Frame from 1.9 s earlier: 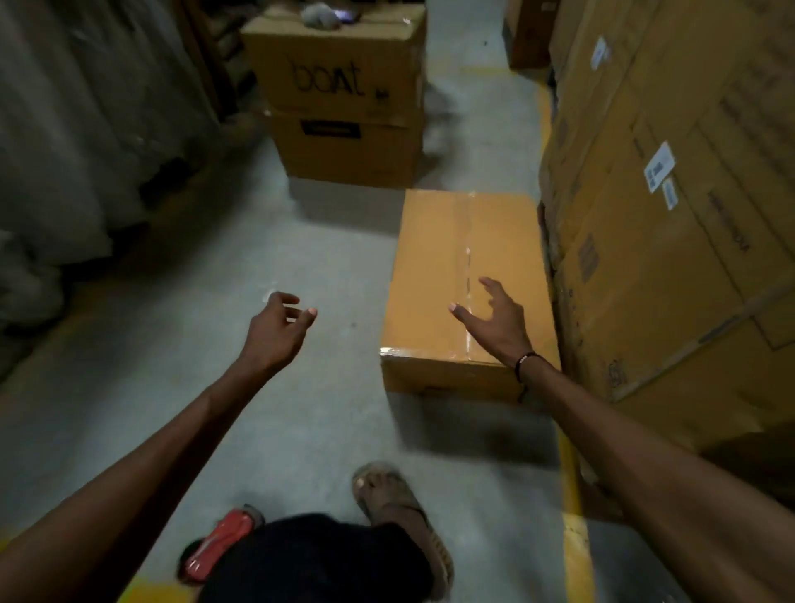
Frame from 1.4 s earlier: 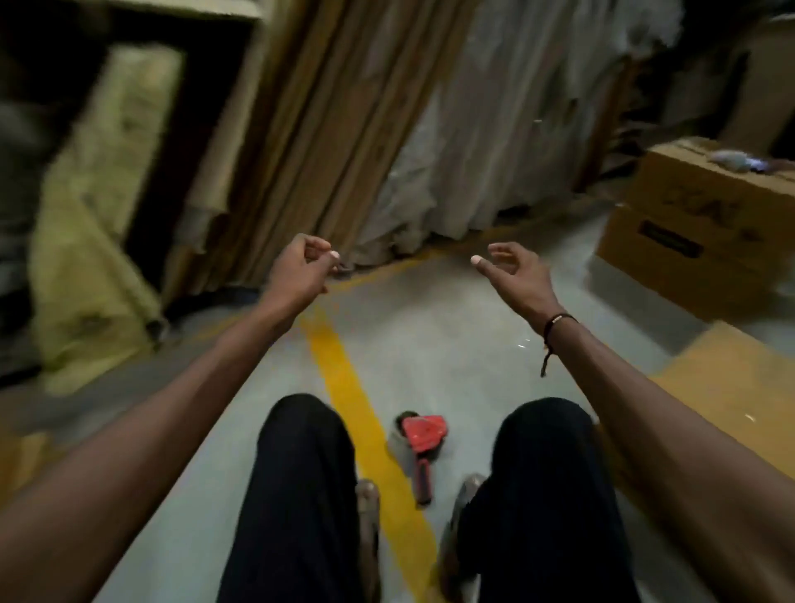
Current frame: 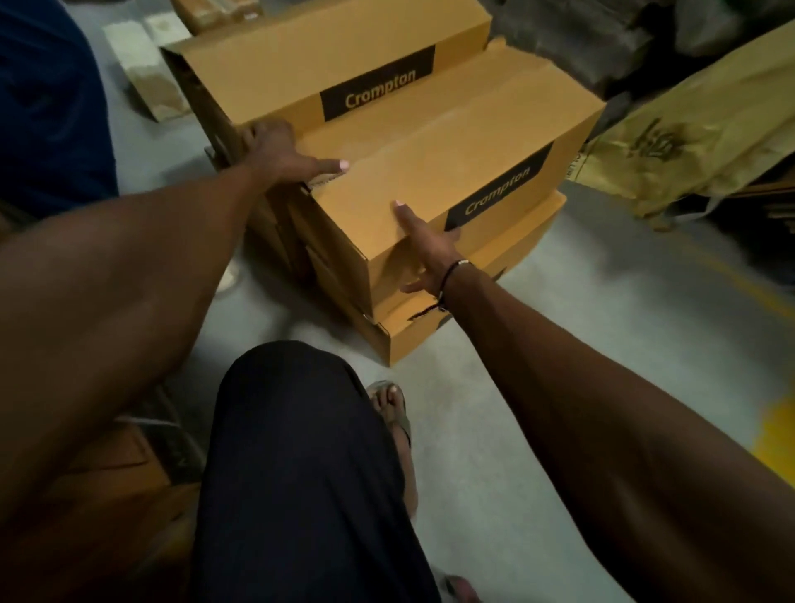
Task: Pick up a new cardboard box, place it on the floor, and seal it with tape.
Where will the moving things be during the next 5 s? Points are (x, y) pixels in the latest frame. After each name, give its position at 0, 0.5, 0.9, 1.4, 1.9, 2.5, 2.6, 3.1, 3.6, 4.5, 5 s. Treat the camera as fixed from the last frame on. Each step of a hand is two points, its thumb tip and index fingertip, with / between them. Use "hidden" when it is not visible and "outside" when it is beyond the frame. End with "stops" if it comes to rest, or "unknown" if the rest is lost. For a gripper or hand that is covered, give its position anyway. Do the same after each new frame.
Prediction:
brown Crompton cardboard box: (447, 168) (475, 188) (751, 318) outside outside outside outside outside outside outside outside
left hand: (344, 163)/(283, 131) (399, 186)/(333, 137) (623, 327)/(533, 241) outside/(765, 473) (751, 527)/(675, 406) (773, 598)/(720, 487) (763, 586)/(717, 478) (667, 462)/(677, 389) (662, 416)/(685, 358) (770, 557)/outside (712, 490)/outside
right hand: (393, 205)/(451, 231) (451, 240)/(490, 252) (742, 421)/(746, 396) outside outside outside outside outside outside outside outside

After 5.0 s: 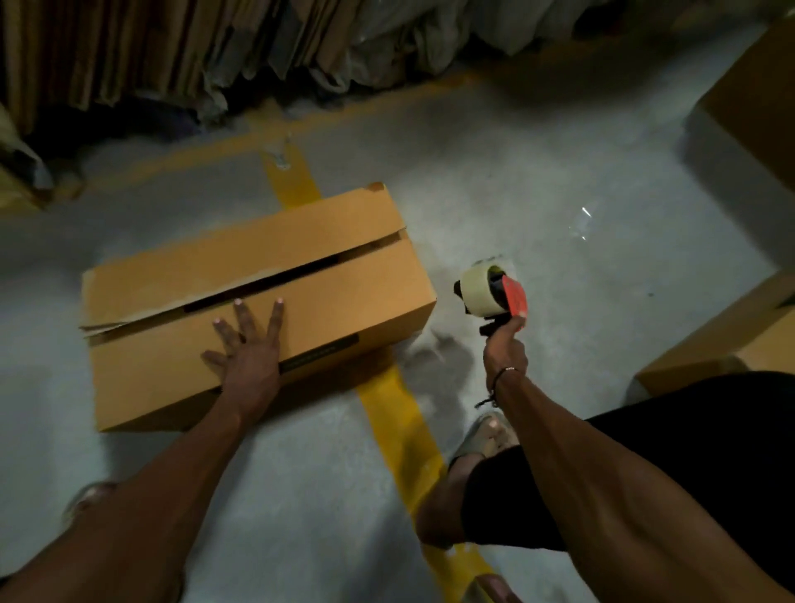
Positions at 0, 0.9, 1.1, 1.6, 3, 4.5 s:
red tape dispenser: (493, 295) (170, 258) (78, 297) (32, 335) (143, 313) (168, 333)
left hand: (258, 368)/(276, 298) (97, 331)/(162, 352) (44, 387)/(97, 379) outside/(39, 434) (88, 345)/(52, 350) (142, 377)/(140, 376)
right hand: (522, 314)/(478, 336) (249, 216)/(224, 348) (152, 262)/(180, 403) (78, 295)/(137, 444) (161, 272)/(227, 323) (194, 295)/(220, 293)

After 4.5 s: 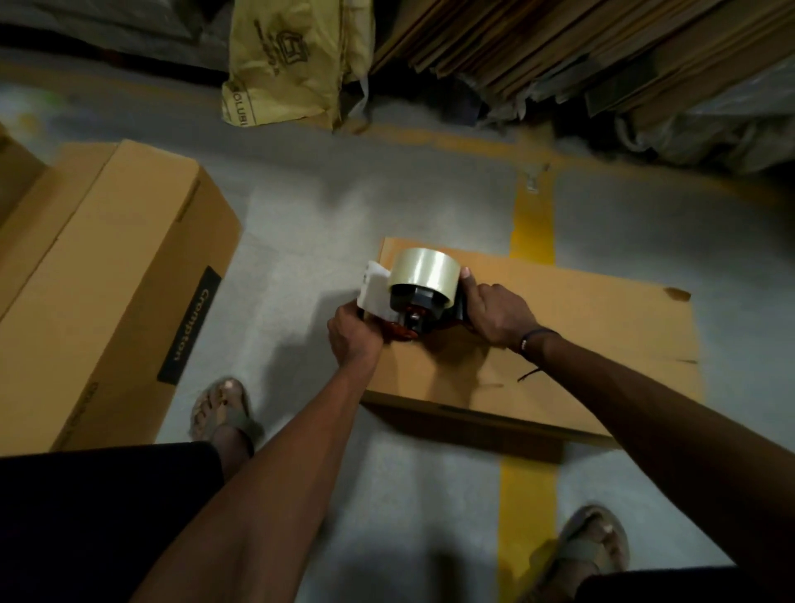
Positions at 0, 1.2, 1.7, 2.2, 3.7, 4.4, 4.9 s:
brown Crompton cardboard box: (534, 348) (534, 348) (522, 351) (488, 336) (417, 302) (408, 300) (408, 300)
red tape dispenser: (417, 295) (569, 321) (688, 338) (645, 330) (633, 329) (644, 335) (639, 336)
left hand: (374, 316)/(368, 313) (554, 379)/(521, 334) (626, 397)/(575, 331) (640, 408)/(587, 328) (609, 382)/(524, 309) (716, 297)/(634, 322) (704, 308)/(613, 317)
right hand: (463, 279)/(467, 283) (624, 306)/(616, 335) (756, 339)/(742, 334) (706, 345)/(711, 312) (701, 315)/(698, 366) (680, 310)/(681, 356) (682, 312)/(693, 356)

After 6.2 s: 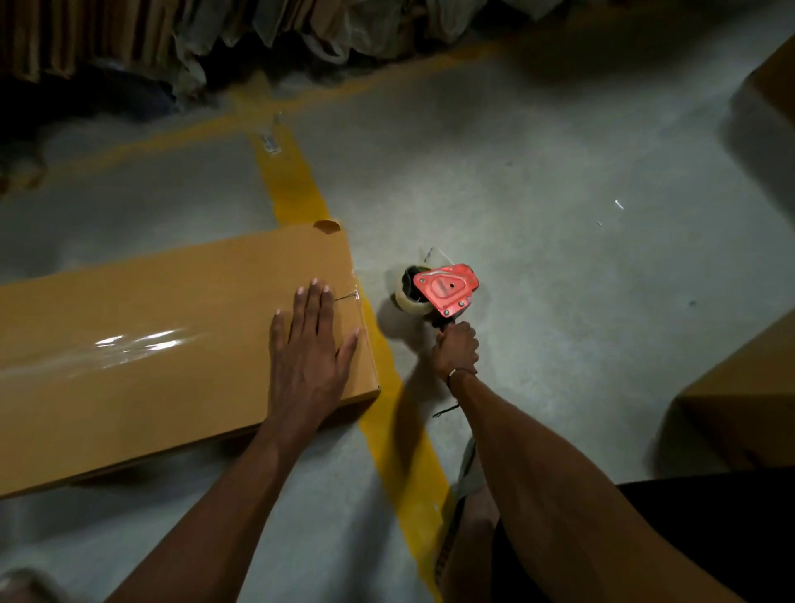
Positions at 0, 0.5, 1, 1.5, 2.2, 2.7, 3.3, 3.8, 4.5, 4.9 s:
brown Crompton cardboard box: (174, 354) (174, 354) (174, 354) (174, 354) (170, 355) (171, 363) (232, 320) (232, 331) stops
red tape dispenser: (439, 291) (436, 309) (436, 309) (436, 309) (436, 309) (436, 309) (436, 309) (435, 306) (417, 291) (319, 282)
left hand: (352, 331)/(321, 291) (351, 342)/(320, 292) (337, 380)/(314, 304) (165, 402)/(126, 351) (95, 412)/(29, 402) (190, 417)/(94, 444) (181, 379)/(158, 350) (348, 370)/(344, 350) (364, 395)/(347, 352) (239, 457)/(251, 464)
right hand: (439, 337)/(457, 335) (362, 295)/(371, 279) (304, 313)/(308, 277) (233, 364)/(232, 304) (155, 378)/(161, 323) (223, 298)/(216, 255) (316, 347)/(343, 305) (441, 304)/(453, 332) (455, 295)/(427, 337) (397, 266)/(347, 363)

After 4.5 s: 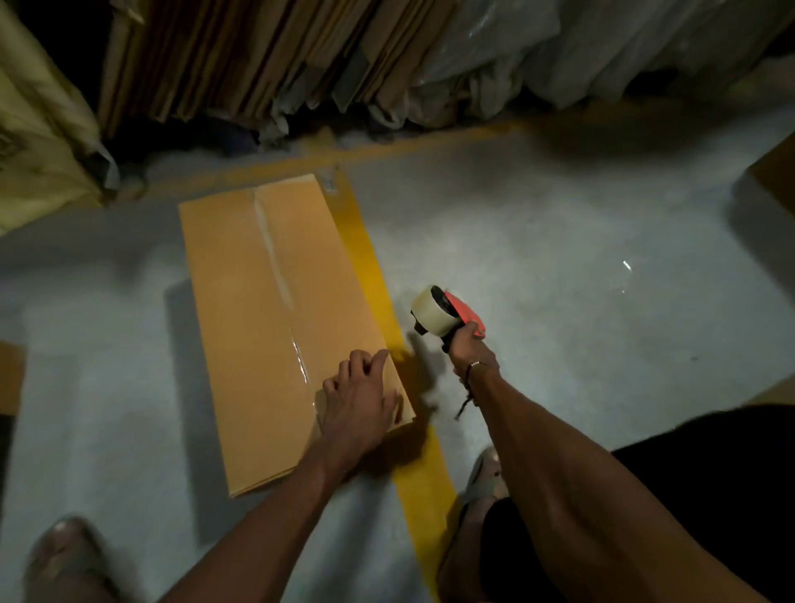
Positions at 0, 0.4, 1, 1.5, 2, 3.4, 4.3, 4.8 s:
red tape dispenser: (445, 315) (388, 283) (219, 442) (237, 445) (288, 441) (289, 445) (398, 398) (435, 383)
left hand: (397, 389)/(386, 353) (316, 401)/(320, 412) (152, 576)/(189, 525) (173, 520)/(195, 503) (193, 498)/(198, 506) (207, 488)/(222, 484) (336, 441)/(342, 428) (349, 439)/(359, 432)
right hand: (478, 319)/(449, 356) (448, 274)/(400, 345) (283, 429)/(257, 576) (288, 419)/(292, 559) (314, 394)/(349, 457) (319, 403)/(338, 406) (420, 348)/(445, 394) (462, 337)/(487, 383)

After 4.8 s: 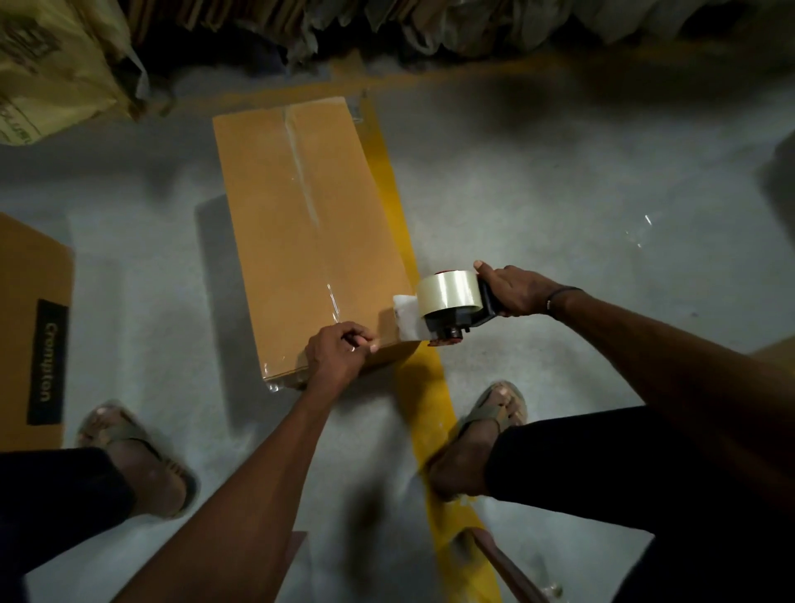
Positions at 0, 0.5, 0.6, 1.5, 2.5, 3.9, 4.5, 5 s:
red tape dispenser: (447, 303) (442, 299) (442, 298) (471, 282) (454, 312) stops
left hand: (366, 346)/(375, 340) (460, 261)/(403, 294) (457, 266)/(399, 288) (406, 317)/(406, 304) (397, 335)/(402, 308) (299, 374)/(295, 345) (263, 392)/(273, 354) (248, 387)/(263, 357)
right hand: (476, 264)/(494, 308) (463, 260)/(485, 307) (465, 259)/(486, 305) (485, 295)/(487, 325) (422, 304)/(428, 330) (379, 351)/(370, 343) (389, 346)/(366, 340) (388, 348)/(362, 328)

